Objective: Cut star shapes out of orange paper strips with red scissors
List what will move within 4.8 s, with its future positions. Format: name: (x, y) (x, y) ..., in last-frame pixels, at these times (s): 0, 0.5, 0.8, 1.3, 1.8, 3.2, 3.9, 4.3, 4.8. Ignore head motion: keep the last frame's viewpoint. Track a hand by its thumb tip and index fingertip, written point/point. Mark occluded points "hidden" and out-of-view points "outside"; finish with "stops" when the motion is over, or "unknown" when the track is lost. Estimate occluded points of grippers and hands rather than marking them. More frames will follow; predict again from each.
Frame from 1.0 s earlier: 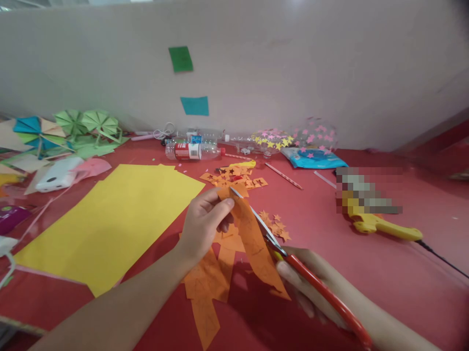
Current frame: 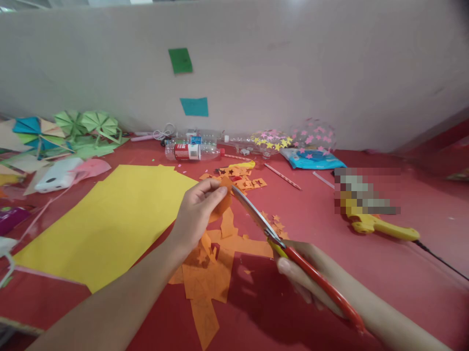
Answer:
red and yellow scissors: (277, 241) (277, 241) (277, 242) (276, 243) (294, 227) (275, 244) stops
orange paper strip: (218, 210) (217, 214) (217, 213) (217, 211) (237, 191) (179, 181) (184, 186) stops
left hand: (228, 188)/(224, 196) (231, 193)/(230, 196) (230, 192)/(229, 196) (228, 192)/(226, 200) (221, 191)/(225, 191) (221, 189)/(213, 212) (222, 192)/(219, 212) stops
right hand: (265, 263)/(296, 276) (269, 259)/(298, 274) (269, 258)/(299, 275) (266, 255)/(290, 277) (309, 230)/(309, 278) (269, 257)/(286, 283) (272, 263)/(286, 284) (269, 260)/(285, 283) (263, 257)/(283, 281)

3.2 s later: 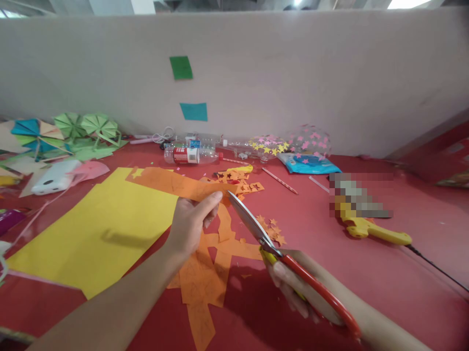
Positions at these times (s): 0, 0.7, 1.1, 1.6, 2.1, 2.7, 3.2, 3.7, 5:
orange paper strip: (178, 184) (182, 189) (183, 189) (183, 188) (182, 188) (178, 198) (187, 238) (200, 255) (175, 197)
left hand: (219, 193)/(211, 216) (220, 196)/(217, 215) (221, 196)/(216, 216) (221, 197)/(216, 217) (221, 197)/(216, 217) (217, 195)/(212, 216) (232, 203)/(235, 229) (239, 211)/(240, 237) (220, 198)/(225, 217)
right hand: (266, 261)/(282, 287) (269, 266)/(282, 288) (265, 263)/(281, 287) (260, 261)/(279, 285) (259, 261)/(281, 285) (265, 257)/(282, 282) (272, 262)/(277, 288) (266, 262)/(263, 293) (258, 259)/(277, 287)

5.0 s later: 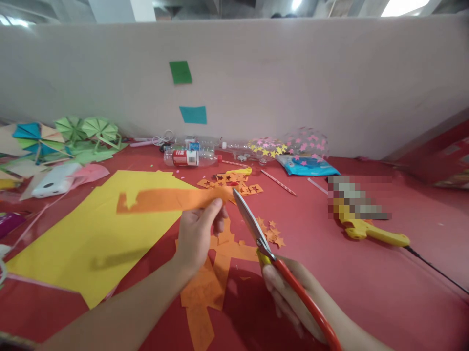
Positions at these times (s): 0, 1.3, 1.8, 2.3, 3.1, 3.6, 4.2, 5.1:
orange paper strip: (174, 200) (198, 182) (199, 174) (202, 174) (208, 173) (209, 172) (206, 176) (192, 187)
left hand: (219, 200)/(224, 220) (223, 198)/(226, 212) (225, 200)/(225, 212) (226, 201)/(222, 210) (223, 199)/(220, 206) (220, 200)/(218, 207) (222, 200)/(219, 210) (228, 205)/(225, 224)
right hand: (256, 261)/(276, 289) (262, 260)/(279, 287) (265, 265)/(284, 289) (259, 264)/(284, 287) (261, 262)/(282, 286) (258, 264)/(282, 286) (261, 262)/(282, 285) (266, 262)/(280, 289)

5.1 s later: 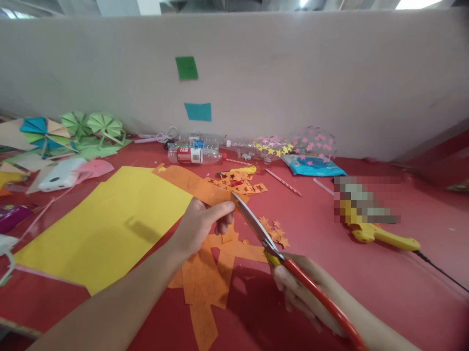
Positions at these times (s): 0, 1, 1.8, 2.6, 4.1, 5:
orange paper strip: (196, 184) (221, 168) (225, 176) (225, 175) (237, 186) (234, 189)
left hand: (233, 203)/(230, 222) (227, 198)/(226, 206) (225, 203)/(226, 208) (228, 201)/(227, 209) (225, 200)/(220, 211) (225, 200)/(218, 211)
right hand: (272, 262)/(285, 289) (272, 262)/(288, 286) (269, 267)/(284, 290) (263, 264)/(286, 287) (270, 269)/(289, 291) (262, 266)/(288, 291)

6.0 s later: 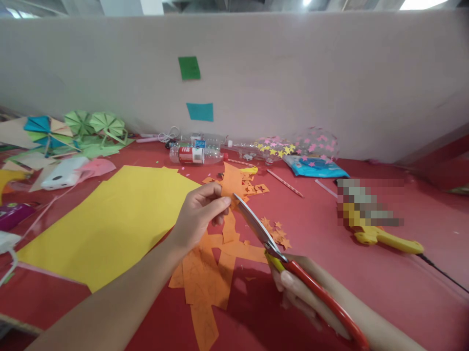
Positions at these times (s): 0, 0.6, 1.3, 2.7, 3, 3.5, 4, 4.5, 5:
orange paper strip: (232, 180) (231, 179) (232, 181) (257, 182) (245, 183) (245, 188) (262, 184) (285, 206) (272, 205)
right hand: (274, 267)/(288, 290) (271, 263)/(286, 290) (266, 265)/(288, 291) (264, 263)/(291, 286) (263, 265)/(291, 288) (275, 270)/(294, 290) (278, 275)/(294, 292) stops

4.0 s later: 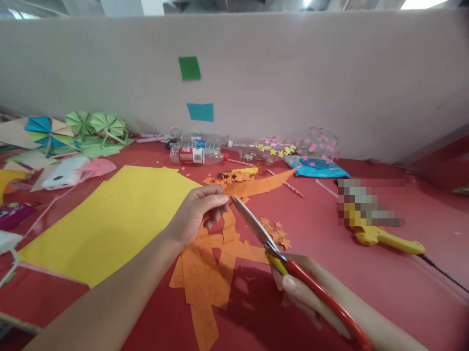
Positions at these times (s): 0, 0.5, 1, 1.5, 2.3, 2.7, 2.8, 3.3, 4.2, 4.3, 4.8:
orange paper strip: (262, 184) (285, 206) (272, 205) (289, 223) (286, 237) (276, 236) (276, 236) (272, 239) (259, 204) (256, 203) (250, 190)
left hand: (228, 198)/(224, 212) (226, 200)/(220, 211) (228, 205)/(221, 216) (228, 206)/(219, 216) (227, 205)/(220, 214) (226, 203)/(223, 210) (226, 201)/(223, 210) (226, 201)/(222, 211) (227, 201)/(227, 214) (228, 201)/(227, 215) (233, 204)/(229, 223)
right hand: (278, 275)/(294, 293) (276, 275)/(297, 290) (275, 274)/(297, 290) (276, 276)/(296, 292) (268, 271)/(286, 290) (268, 270)/(291, 290) (268, 271)/(289, 290) (263, 270)/(289, 287) (274, 266)/(284, 292) (274, 266)/(284, 292) (276, 268)/(288, 293)

